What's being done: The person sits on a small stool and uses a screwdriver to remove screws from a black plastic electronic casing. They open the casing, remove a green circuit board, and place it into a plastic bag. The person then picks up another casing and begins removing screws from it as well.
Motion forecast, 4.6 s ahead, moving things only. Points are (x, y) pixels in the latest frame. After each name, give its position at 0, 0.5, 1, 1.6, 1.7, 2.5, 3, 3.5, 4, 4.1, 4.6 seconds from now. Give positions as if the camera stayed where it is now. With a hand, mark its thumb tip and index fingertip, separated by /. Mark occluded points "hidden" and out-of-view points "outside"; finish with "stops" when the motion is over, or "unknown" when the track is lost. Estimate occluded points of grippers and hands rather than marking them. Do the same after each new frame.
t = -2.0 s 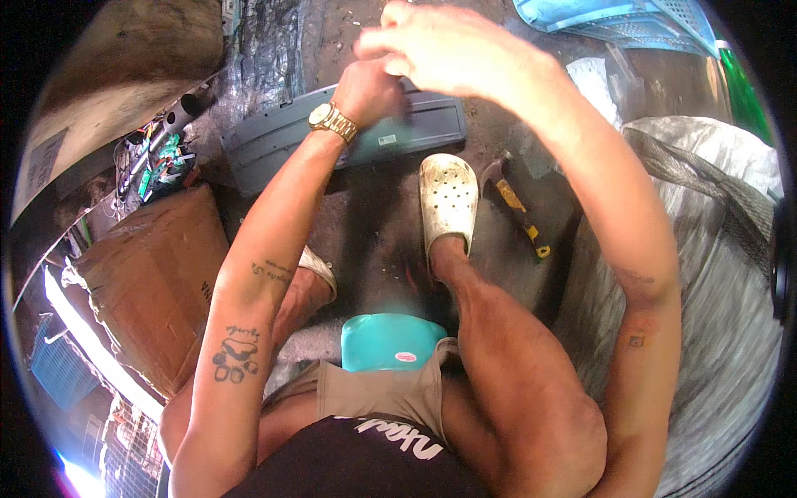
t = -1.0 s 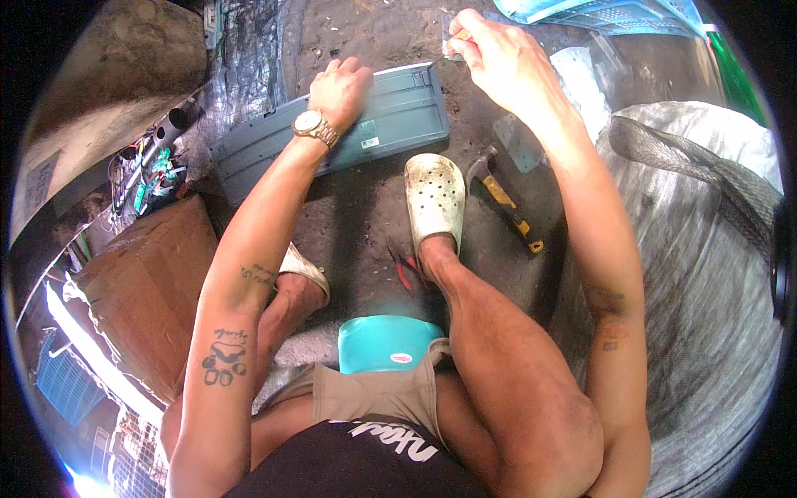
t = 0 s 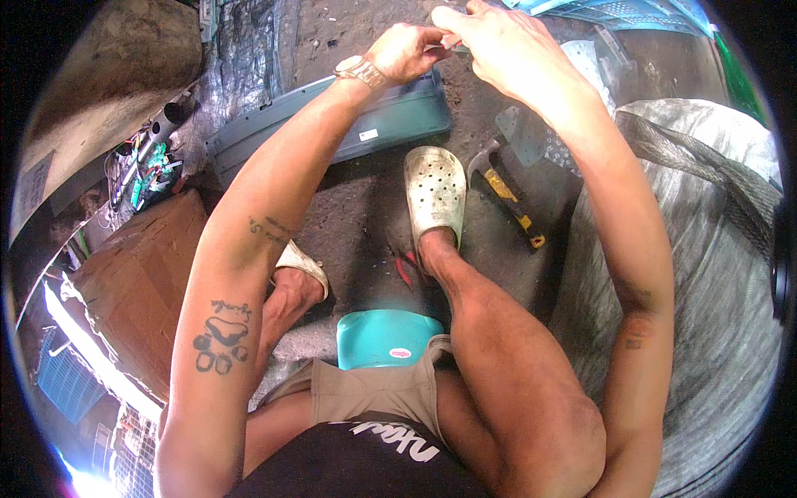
red-handled screwdriver: (446, 41) (443, 47) (461, 44) (444, 71) (442, 70) (423, 65) (409, 61) (385, 87) hidden hidden hidden
left hand: (450, 53)/(450, 44) (449, 61)/(444, 44) (453, 64)/(453, 56) (436, 90)/(437, 84) (435, 93)/(437, 88) (439, 97)/(439, 89) (401, 87)/(393, 80) (389, 98)/(384, 90) (381, 115)/(383, 108) (383, 114)/(387, 106) (391, 113)/(388, 105)
right hand: (449, 38)/(475, 25) (462, 45)/(465, 30) (466, 36)/(475, 27) (448, 71)/(454, 60) (450, 74)/(464, 61) (451, 88)/(451, 70) (416, 63)/(417, 53) (402, 80)/(396, 72) (365, 114)/(373, 84) (369, 110)/(374, 80) (397, 117)/(391, 95)

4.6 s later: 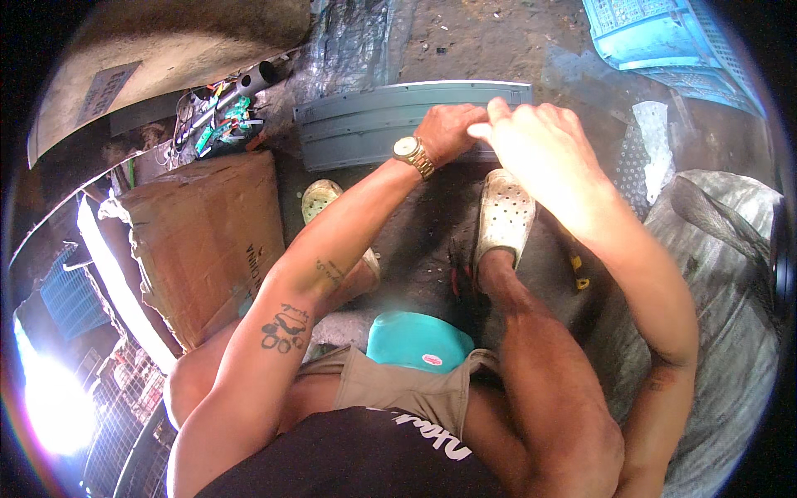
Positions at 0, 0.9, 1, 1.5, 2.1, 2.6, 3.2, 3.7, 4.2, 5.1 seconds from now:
dark gray keyboard bottom casing: (408, 121) (408, 121) (408, 121) (408, 121) (408, 121) (408, 121) (425, 103) (423, 103) stops
red-handled screwdriver: hidden (570, 175) (566, 172) (545, 174) (502, 155) (528, 153) (578, 140) (519, 127) (498, 121) (459, 110)
left hand: (482, 130)/(482, 123) (555, 209)/(553, 169) (555, 206)/(552, 167) (545, 203)/(550, 164) (545, 181)/(554, 168) (537, 177)/(541, 160) (473, 139)/(465, 88) (475, 127)/(468, 91) (498, 134)/(502, 111) (500, 135)/(501, 117)
right hand: (498, 137)/(496, 114) (578, 212)/(577, 189) (577, 212)/(577, 188) (569, 200)/(574, 190) (556, 193)/(556, 178) (560, 194)/(567, 171) (586, 177)/(583, 157) (534, 149)/(530, 134) (500, 142)/(504, 131) (523, 135)/(513, 118)

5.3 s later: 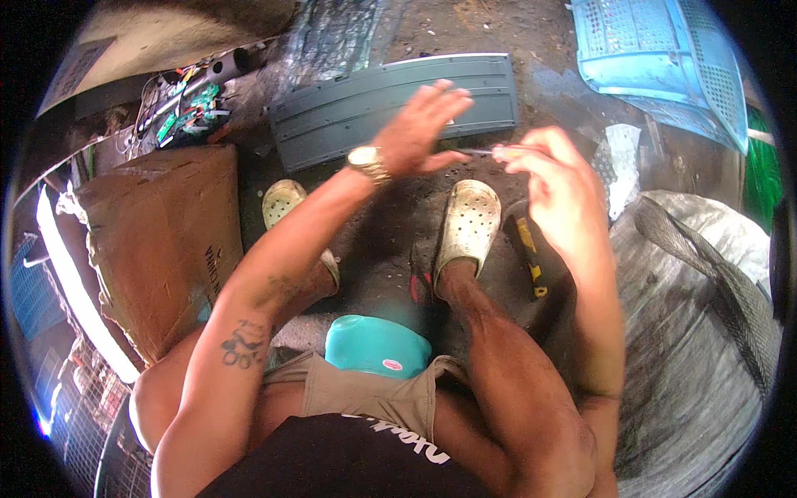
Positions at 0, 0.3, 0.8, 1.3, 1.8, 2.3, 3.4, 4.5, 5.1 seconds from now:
dark gray keyboard bottom casing: (394, 107) (400, 101) (417, 50) (440, 63) (445, 65) (447, 62) (410, 76) (447, 71) (382, 48)
red-handled screwdriver: (502, 153) (520, 273) (516, 303) (516, 303) (516, 303) hidden hidden hidden hidden
yellow and black claw hammer: (528, 247) (528, 247) (528, 234) (741, 264) (626, 134) (475, 114) (461, 157) (535, 189) (535, 189)
black perforated keyboard top panel: hidden hidden hidden hidden hidden hidden hidden (475, 79) (469, 102)
left hand: (459, 156)/(465, 100) (385, 152)/(392, 88) (372, 69)/(367, 49) (396, 93)/(388, 76) (401, 95)/(390, 79) (411, 97)/(401, 76) (358, 140)/(350, 115) (370, 132)/(360, 129) (333, 116)/(310, 109)
right hand: (536, 175)/(517, 162) (510, 287)/(525, 272) (526, 269)/(538, 257) (619, 219)/(621, 210) (547, 165)/(548, 167) (484, 172)/(493, 169) (454, 206)/(465, 201) (463, 91)/(471, 89) (457, 129)/(475, 119)

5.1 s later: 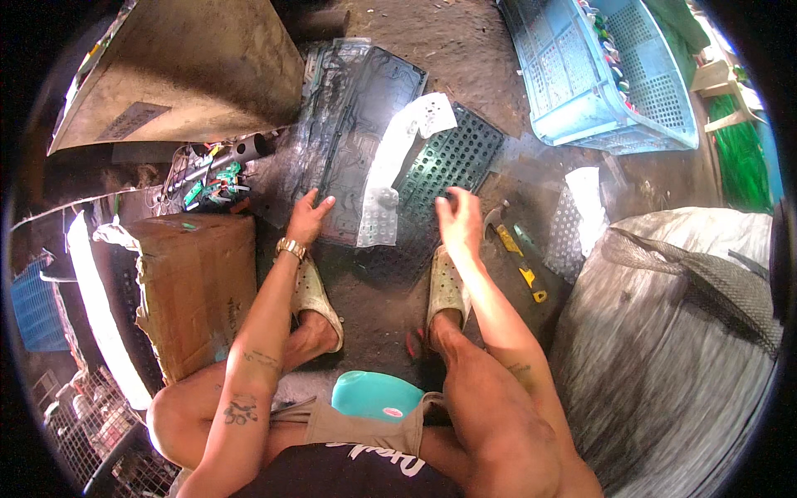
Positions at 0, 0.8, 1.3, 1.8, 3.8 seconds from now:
dark gray keyboard bottom casing: (371, 137) (404, 126) (327, 82) (316, 119) (130, 344)
black perforated keyboard top panel: (438, 178) (493, 219) (493, 219) (438, 198) hidden
translucent white keyboard membrane sheet: (394, 156) (495, 277) (382, 239) (371, 229) (466, 431)
left hand: (335, 197)/(315, 190) (376, 199)/(374, 192) (297, 237)/(293, 237) (292, 254)/(287, 253) (313, 444)/(307, 405)
right hand: (435, 202)/(450, 191) (517, 306)/(516, 301) (508, 237)/(501, 244) (448, 183)/(469, 181) (540, 494)/(565, 453)

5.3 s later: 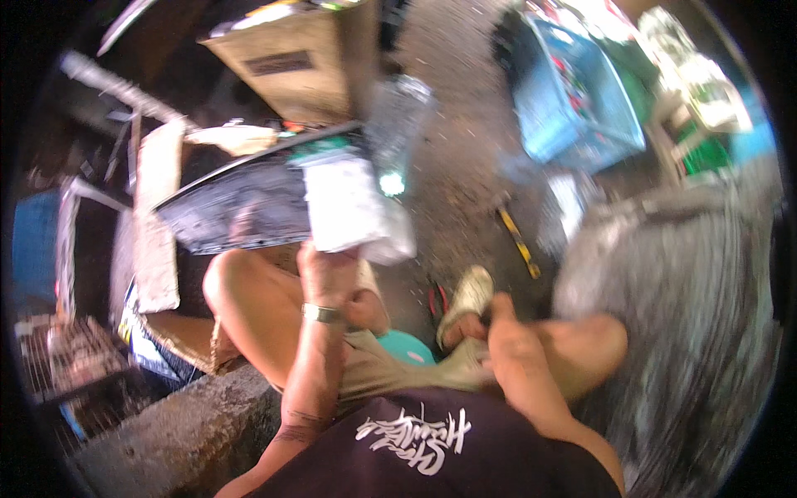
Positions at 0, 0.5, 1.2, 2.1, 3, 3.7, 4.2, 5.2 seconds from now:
dark gray keyboard bottom casing: (268, 193) (279, 192) (374, 272) (358, 288) stops
red-handled screwdriver: hidden hidden (723, 247) (539, 273) (476, 247) (516, 233) (516, 236) (573, 244)
translucent white keyboard membrane sheet: (349, 205) (373, 179) (515, 286) (496, 293) stops
left hand: (320, 231)/(329, 213) (348, 206)/(355, 198) (471, 317)/(480, 299) (454, 322)/(468, 339) (457, 317)/(468, 342) (456, 317)/(469, 340) (454, 318)/(474, 336) (452, 321)/(469, 330)
right hand: (489, 304)/(498, 301) (509, 220)/(512, 220) (736, 272)/(747, 250) (559, 285)/(572, 257) (494, 241)/(505, 203) (524, 245)/(511, 188) (544, 237)/(527, 200) (595, 258)/(602, 235)

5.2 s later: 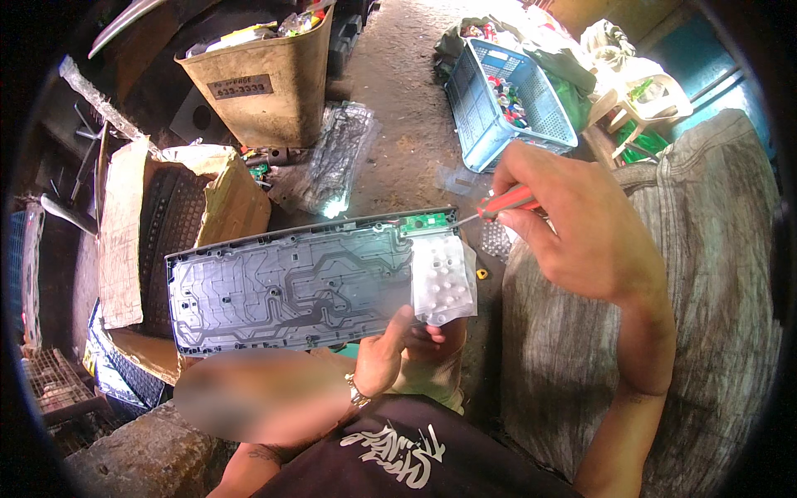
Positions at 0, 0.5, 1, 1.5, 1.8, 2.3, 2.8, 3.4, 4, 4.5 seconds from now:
dark gray keyboard bottom casing: (314, 285) (314, 285) (314, 286) (312, 285) (312, 285) (310, 288) (313, 285) (280, 265) (289, 263) (284, 282)
red-handled screwdriver: (496, 204) (493, 197) (494, 195) (499, 191) (506, 183) (450, 246) (601, 214) (633, 155) (586, 109) (404, 199)
translucent white keyboard membrane sheet: (443, 278) (444, 276) (446, 277) (445, 277) (445, 278) (442, 278) (505, 238) (561, 162) (516, 194) (516, 194)
left hand: (405, 311)/(423, 321) (407, 308)/(427, 323) (406, 308)/(427, 323) (406, 309)/(426, 324) (406, 309)/(426, 325) (407, 308)/(428, 329) (408, 302)/(431, 320) (336, 278)/(366, 288) (352, 281)/(373, 291) (383, 296)/(403, 304)
right hand: (518, 213)/(519, 191) (494, 188)/(501, 163) (509, 185)/(502, 155) (528, 178)/(508, 146) (522, 167)/(512, 142) (445, 237)/(442, 228) (564, 183)/(555, 172) (627, 122)/(629, 117) (557, 101)/(557, 91) (404, 209)/(397, 186)

